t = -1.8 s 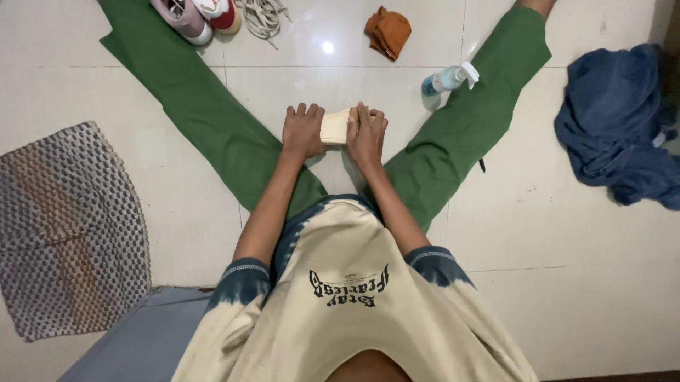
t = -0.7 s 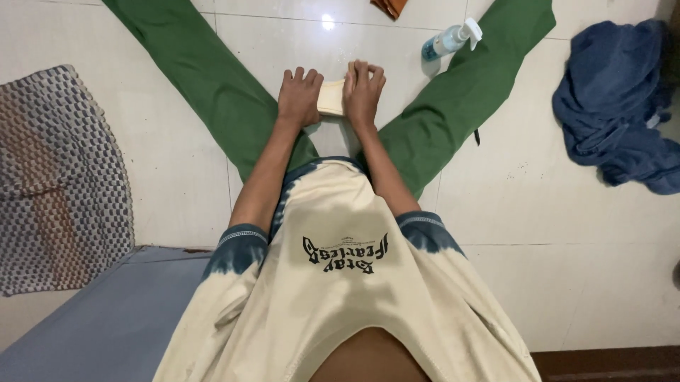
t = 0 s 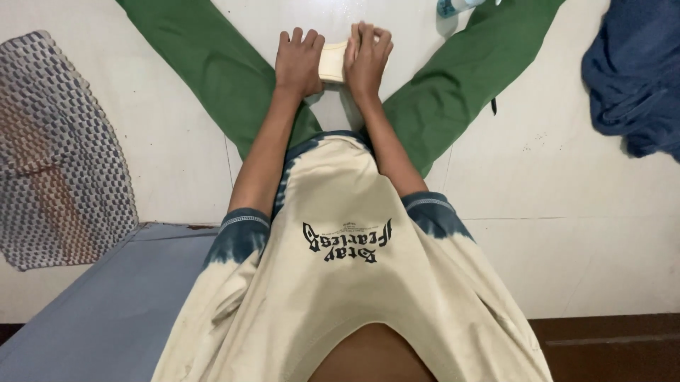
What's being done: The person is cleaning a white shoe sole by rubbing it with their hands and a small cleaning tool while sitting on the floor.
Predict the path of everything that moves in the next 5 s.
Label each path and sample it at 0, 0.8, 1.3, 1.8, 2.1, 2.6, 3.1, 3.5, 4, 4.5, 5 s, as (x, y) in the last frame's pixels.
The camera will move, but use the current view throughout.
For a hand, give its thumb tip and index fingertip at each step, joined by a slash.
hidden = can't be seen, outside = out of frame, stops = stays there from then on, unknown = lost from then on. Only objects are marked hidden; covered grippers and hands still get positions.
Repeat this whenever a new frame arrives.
small wooden scrub brush: (367, 34) (371, 38) (366, 37) (368, 67) (358, 20) (366, 48) (369, 57) (370, 25) (370, 59) (372, 44) (369, 16)
right hand: (354, 36)/(358, 26) (359, 44)/(362, 32) (354, 43)/(360, 27) (351, 67)/(354, 57) (348, 26)/(355, 16) (349, 57)/(357, 38) (351, 67)/(361, 48) (357, 33)/(368, 17) (354, 67)/(362, 51) (353, 53)/(363, 36) (354, 24)/(365, 10)

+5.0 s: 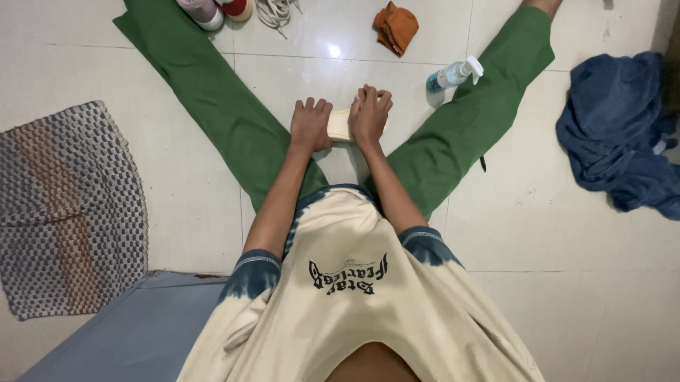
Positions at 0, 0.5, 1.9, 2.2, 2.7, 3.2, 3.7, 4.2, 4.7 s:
small wooden scrub brush: (369, 94) (370, 121) (371, 131) (367, 96) (372, 128) (373, 117) (368, 95) (372, 119) (372, 125)
right hand: (357, 100)/(366, 90) (355, 127)/(362, 115) (354, 137)/(362, 124) (355, 101)/(363, 90) (357, 136)/(364, 119) (358, 124)/(362, 110) (357, 103)/(364, 90) (359, 126)/(366, 109) (356, 131)/(364, 115)

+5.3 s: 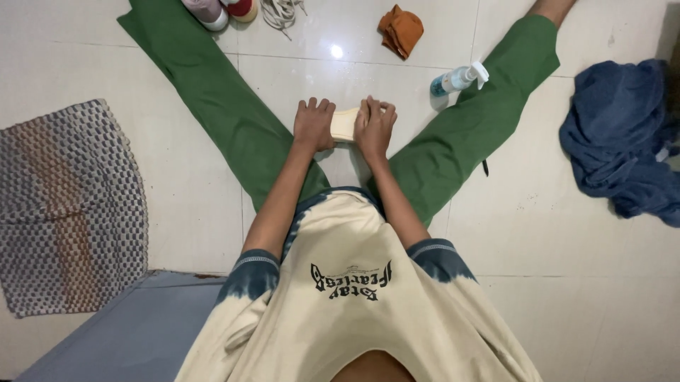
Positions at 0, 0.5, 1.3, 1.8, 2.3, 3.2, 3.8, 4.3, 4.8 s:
small wooden scrub brush: (374, 106) (375, 106) (374, 111) (378, 136) (375, 112) (376, 136) (374, 121) (369, 100) (373, 125)
right hand: (360, 114)/(368, 98) (362, 113)/(369, 98) (361, 119)/(368, 104) (363, 142)/(371, 126) (361, 118)/(369, 103) (359, 141)/(368, 126) (359, 124)/(364, 111) (356, 105)/(364, 92) (358, 130)/(364, 116)

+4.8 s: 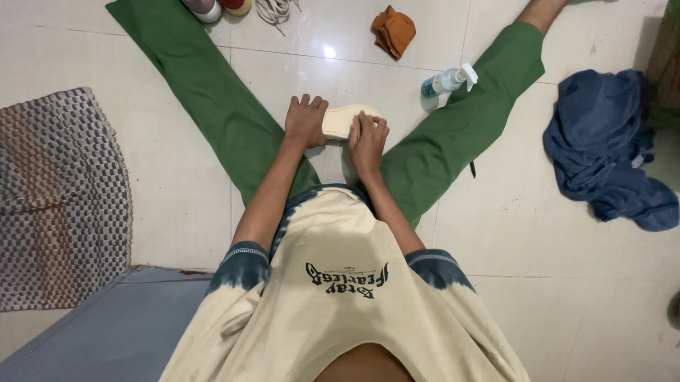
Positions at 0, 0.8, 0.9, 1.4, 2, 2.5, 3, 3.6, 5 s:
small wooden scrub brush: (368, 121) (368, 115) (368, 106) (371, 132) (370, 125) (369, 98) (367, 111) (368, 124) (370, 129)
right hand: (353, 126)/(359, 112) (355, 125)/(363, 105) (355, 114)/(362, 97) (357, 142)/(364, 123) (358, 133)/(362, 117) (356, 109)/(366, 91) (355, 120)/(360, 104) (355, 133)/(362, 115) (356, 138)/(361, 120)

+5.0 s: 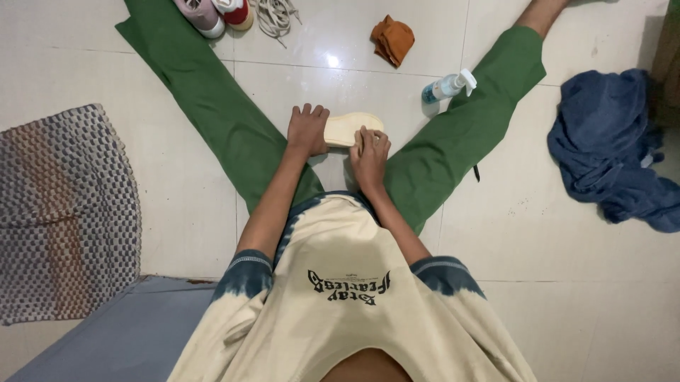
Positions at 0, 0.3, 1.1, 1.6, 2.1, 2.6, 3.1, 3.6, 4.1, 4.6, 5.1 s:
small wooden scrub brush: (370, 136) (364, 103) (366, 115) (367, 106) (369, 133) (371, 135) (369, 105) (369, 119) (374, 142) (372, 117) (369, 104)
right hand: (357, 145)/(361, 127) (353, 116)/(361, 99) (353, 125)/(360, 107) (355, 116)/(363, 100) (356, 142)/(362, 124) (358, 143)/(365, 126) (358, 115)/(366, 98) (357, 128)/(363, 111) (364, 150)/(369, 133) (359, 126)/(367, 108) (357, 114)/(365, 97)

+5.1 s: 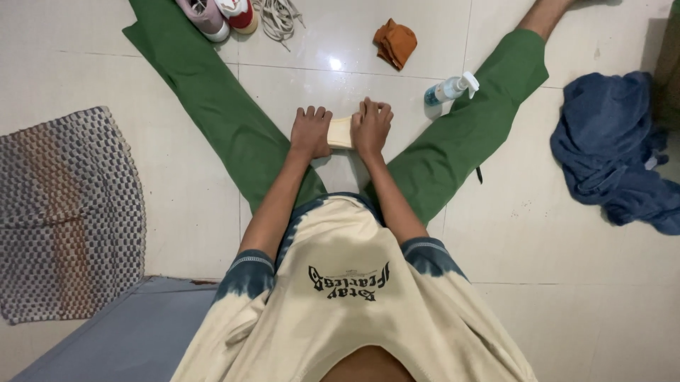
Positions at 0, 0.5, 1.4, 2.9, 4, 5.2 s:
small wooden scrub brush: (371, 107) (372, 134) (368, 106) (369, 106) (374, 141) (371, 124)
right hand: (359, 116)/(367, 100) (360, 143)/(364, 127) (356, 116)/(365, 100) (358, 114)/(366, 99) (362, 150)/(367, 132) (358, 131)/(365, 115)

